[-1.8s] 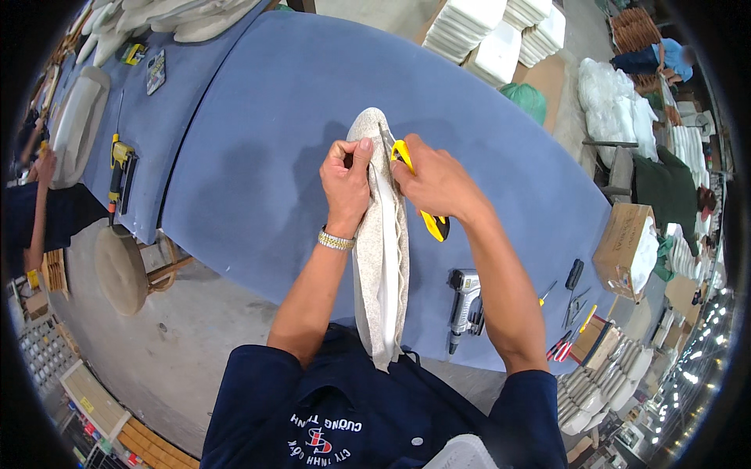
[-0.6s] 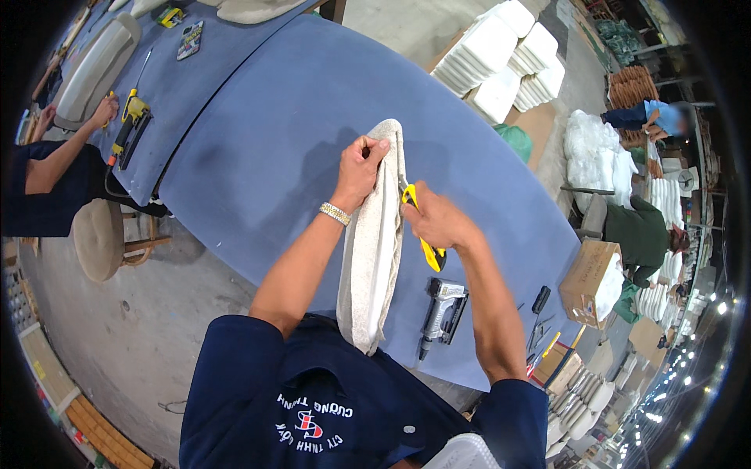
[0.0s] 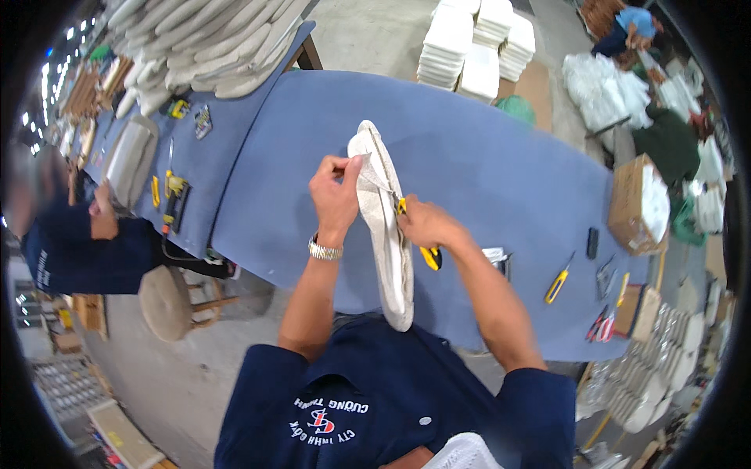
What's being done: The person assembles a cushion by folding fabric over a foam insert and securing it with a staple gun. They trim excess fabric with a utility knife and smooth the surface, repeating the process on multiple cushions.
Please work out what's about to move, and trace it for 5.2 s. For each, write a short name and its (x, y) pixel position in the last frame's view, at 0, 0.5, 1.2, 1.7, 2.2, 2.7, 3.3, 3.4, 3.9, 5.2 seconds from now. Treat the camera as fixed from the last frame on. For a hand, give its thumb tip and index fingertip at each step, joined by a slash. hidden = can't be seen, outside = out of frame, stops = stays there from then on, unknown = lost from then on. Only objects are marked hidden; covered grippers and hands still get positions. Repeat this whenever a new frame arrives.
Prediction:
beige fabric-covered cushion: (384, 229) (373, 236) (383, 235) (380, 235) (370, 237) (375, 235) (390, 237) (390, 240) (380, 233) (385, 231)
yellow utility knife: (420, 234) (404, 237) (416, 237) (426, 308) (428, 280) (408, 241) (423, 278) (423, 278) (417, 288) (423, 305)
beige fabric strip: (368, 178) (364, 227) (374, 240) (371, 248) (361, 240) (367, 242) (381, 239) (380, 238) (375, 279) (381, 282)
left hand: (355, 158)/(351, 169) (386, 174)/(359, 179) (379, 160)/(382, 176) (376, 158)/(374, 176) (347, 169)/(351, 186) (357, 168)/(358, 185) (378, 172)/(380, 199) (371, 170)/(377, 197) (396, 233)/(370, 247) (376, 232)/(375, 251)
right hand: (399, 219)/(410, 211) (387, 219)/(395, 211) (395, 219)/(406, 216) (407, 291)/(414, 283) (407, 261)/(412, 252) (387, 222)/(397, 215) (403, 259)/(411, 253) (403, 258)/(411, 251) (401, 265)/(407, 262) (404, 285)/(416, 278)

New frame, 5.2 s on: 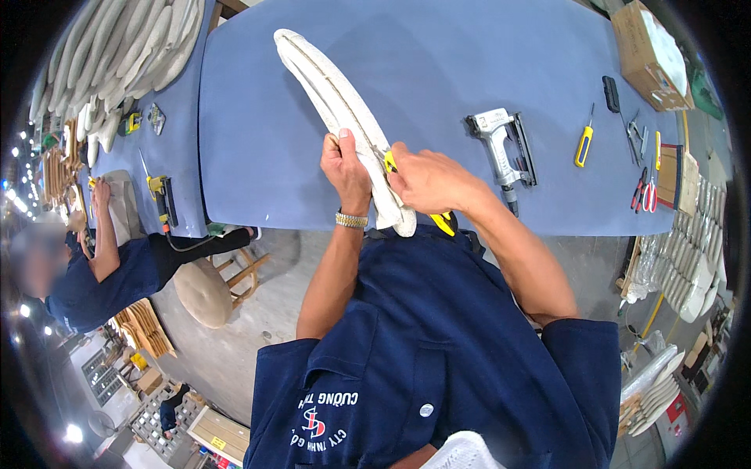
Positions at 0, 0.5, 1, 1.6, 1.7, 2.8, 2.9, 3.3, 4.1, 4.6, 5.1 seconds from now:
beige fabric-covered cushion: (350, 123) (358, 123) (367, 120) (367, 109) (364, 108) (313, 146) (313, 146) (313, 146) (313, 146) (312, 141) (332, 138)
yellow utility knife: (419, 195) (439, 222) (446, 246) (457, 251) (468, 242) (552, 163) stops
beige fabric strip: (370, 182) (387, 187) (385, 182) (373, 125) (371, 123) (402, 201) (400, 201) (408, 281) (482, 298) hidden hidden
left hand: (343, 129)/(350, 150) (350, 125)/(357, 149) (352, 127)/(360, 150) (397, 116)/(384, 131) (398, 120)/(385, 134) (364, 229)/(358, 222) (372, 236)/(365, 232) (400, 294)/(404, 287) (475, 234)/(481, 209) (385, 168)/(367, 146) (337, 159)/(304, 148)
right hand: (394, 178)/(407, 166) (415, 210)/(427, 195) (429, 237)/(441, 223) (444, 228)/(446, 221) (452, 225)/(452, 220) (430, 194)/(418, 177) (424, 200)/(413, 180) (393, 285)/(398, 259) (487, 300)/(481, 301) (587, 222)/(584, 215) (379, 180)/(383, 164)

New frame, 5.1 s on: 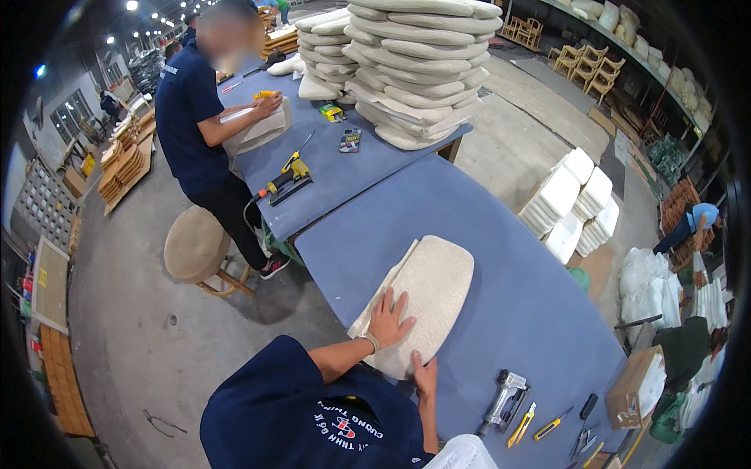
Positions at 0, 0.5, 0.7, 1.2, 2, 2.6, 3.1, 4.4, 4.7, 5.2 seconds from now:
beige fabric-covered cushion: (418, 305) (446, 302) (448, 313) (455, 302) (447, 316) (462, 331) (465, 338) (466, 336) stops
left hand: (412, 321)/(403, 293) (430, 303)/(430, 294) (450, 307)/(455, 298) (468, 284)/(479, 278) (448, 292)/(457, 290) (482, 302)/(491, 296) (508, 309)/(511, 302) (473, 325)/(481, 317) (475, 329)/(485, 318) (491, 323)/(503, 314)
right hand: (414, 356)/(422, 350) (420, 339)/(453, 327) (403, 343)/(445, 334) (467, 286)/(491, 283) (451, 330)/(445, 324) (464, 329)/(492, 329) (476, 343)/(495, 342) (473, 338)/(498, 337) (475, 342)/(498, 340) (488, 335)/(505, 327)

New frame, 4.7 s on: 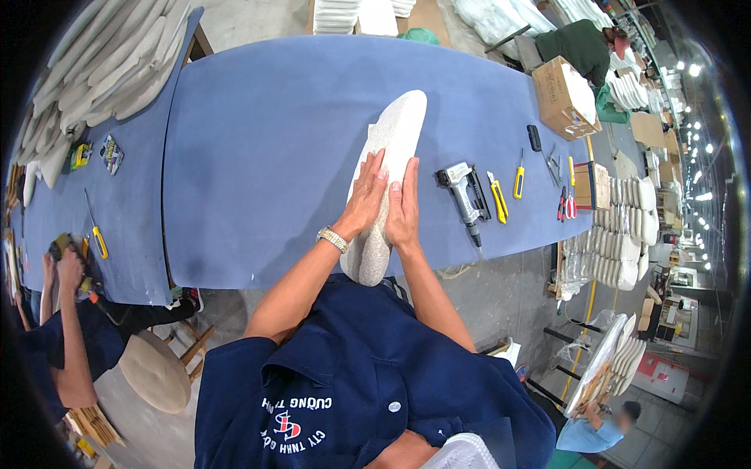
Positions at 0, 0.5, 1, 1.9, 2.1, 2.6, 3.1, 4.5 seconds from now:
beige fabric-covered cushion: (383, 185) (385, 183) (382, 185) (382, 179) (384, 179) (328, 209) (330, 217) (335, 224)
left hand: (384, 173)/(380, 150) (395, 155)/(393, 133) (395, 129)/(395, 112) (363, 184)/(361, 173) (349, 167)/(347, 152) (267, 171)/(260, 176) (389, 237)/(368, 210) (265, 245)/(258, 208)
right hand: (396, 184)/(413, 160) (403, 169)/(408, 143) (401, 98)/(397, 95) (372, 199)/(416, 165) (386, 211)/(407, 160) (389, 201)/(395, 183) (443, 195)/(413, 197) (437, 207)/(420, 207)

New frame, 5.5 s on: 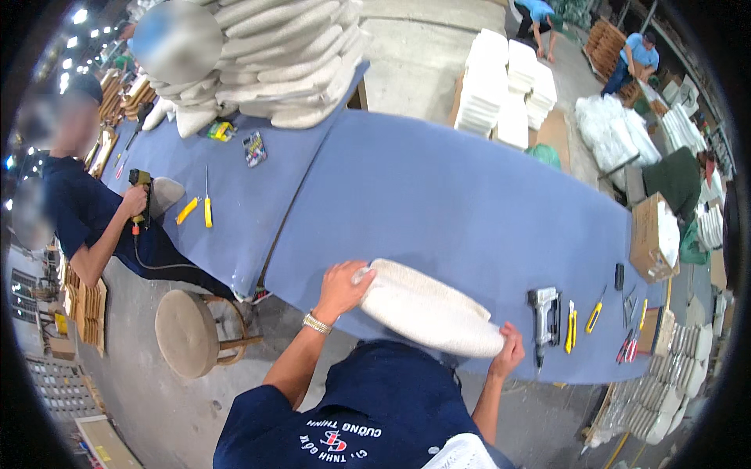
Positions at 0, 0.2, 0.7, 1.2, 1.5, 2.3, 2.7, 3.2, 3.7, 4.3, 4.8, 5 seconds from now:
beige fabric-covered cushion: (428, 312) (427, 310) (429, 306) (394, 328) (363, 347) (287, 439) outside outside outside outside stops
left hand: (377, 276)/(367, 267) (366, 269)/(359, 268) (373, 276)/(369, 270) (342, 254)/(350, 261) (359, 256)/(362, 269) (342, 431)/(344, 419) outside/(359, 462) outside (385, 444)/(384, 434) (367, 453)/(366, 444) (372, 457)/(369, 453) (368, 455)/(364, 449)
right hand: (512, 334)/(504, 328) (506, 336)/(499, 331) (503, 332)/(495, 326) (413, 404)/(437, 395) (366, 414)/(377, 409) (241, 459)/(247, 455) outside/(253, 468) outside outside outside outside outside

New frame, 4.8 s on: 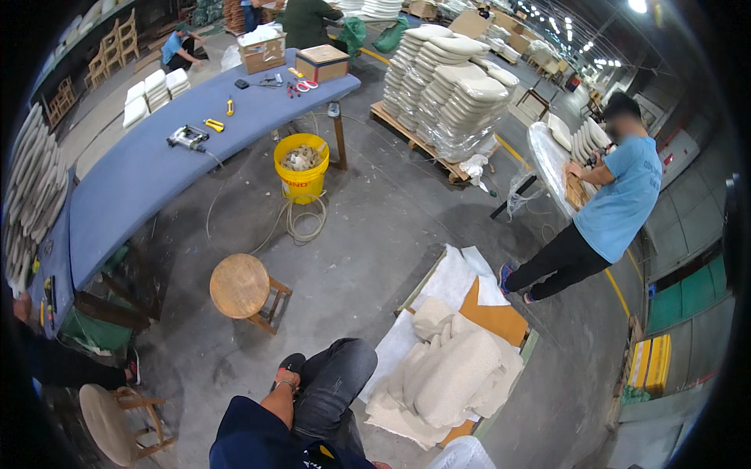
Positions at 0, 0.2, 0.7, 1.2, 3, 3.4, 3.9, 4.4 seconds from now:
left hand: (285, 378)/(283, 380) (280, 380)/(275, 381) (237, 375)/(230, 379) (169, 332)/(170, 335) unknown
right hand: (388, 447)/(386, 448) (386, 441)/(384, 443) (372, 417)/(372, 418) (261, 326)/(264, 327) (165, 216)/(175, 220) (166, 214)/(177, 220) (159, 209)/(161, 214) (179, 184)/(183, 181)

